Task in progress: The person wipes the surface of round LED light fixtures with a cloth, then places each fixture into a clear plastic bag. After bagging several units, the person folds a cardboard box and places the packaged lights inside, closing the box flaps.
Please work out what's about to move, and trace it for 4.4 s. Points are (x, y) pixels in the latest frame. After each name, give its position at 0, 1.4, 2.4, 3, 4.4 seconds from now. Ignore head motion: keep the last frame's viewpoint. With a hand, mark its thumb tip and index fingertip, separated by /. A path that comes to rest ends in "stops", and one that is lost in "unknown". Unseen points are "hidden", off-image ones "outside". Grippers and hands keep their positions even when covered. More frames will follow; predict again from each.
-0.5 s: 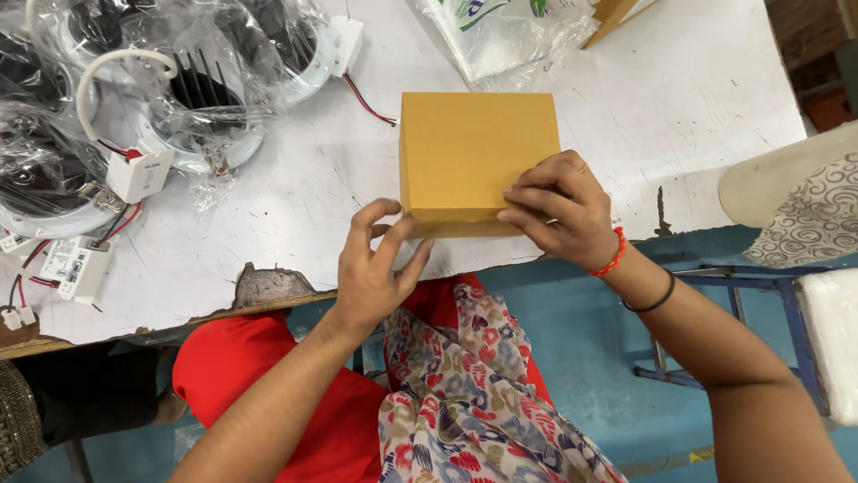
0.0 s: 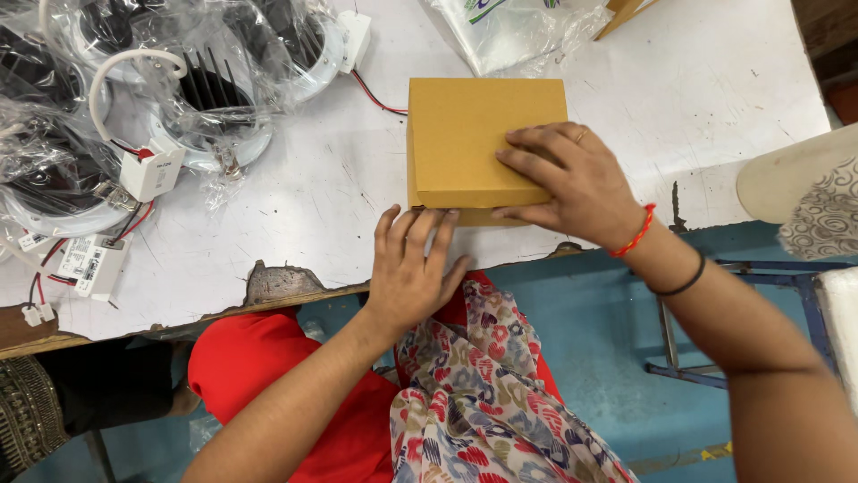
small brown cardboard box: (487, 148) (489, 170) (558, 176) (770, 70) hidden
left hand: (467, 255)/(453, 212) (430, 241)/(433, 195) (421, 267)/(415, 219) (408, 248)/(401, 217) outside
right hand: (500, 212)/(502, 150) (716, 179)/(656, 78) (485, 202)/(496, 138) (703, 19)/(720, 0) outside

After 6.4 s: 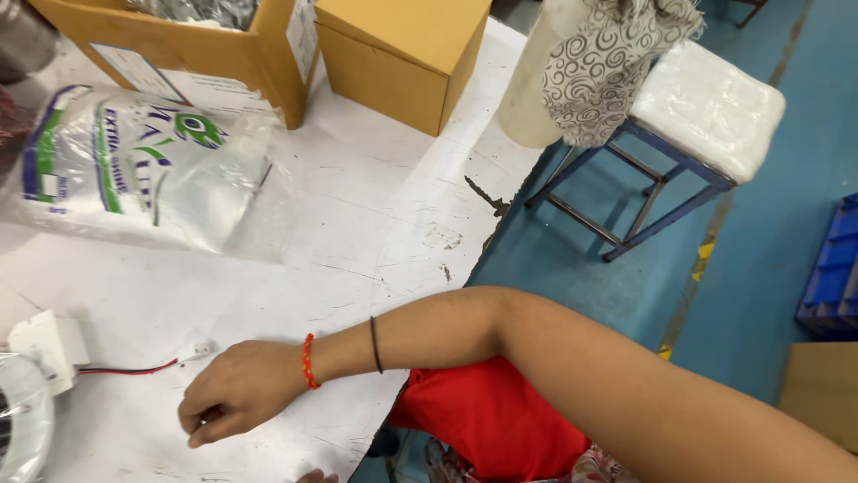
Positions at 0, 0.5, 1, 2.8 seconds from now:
right hand: (196, 450)/(207, 436) (230, 373)/(225, 366) (238, 331)/(238, 325) unknown

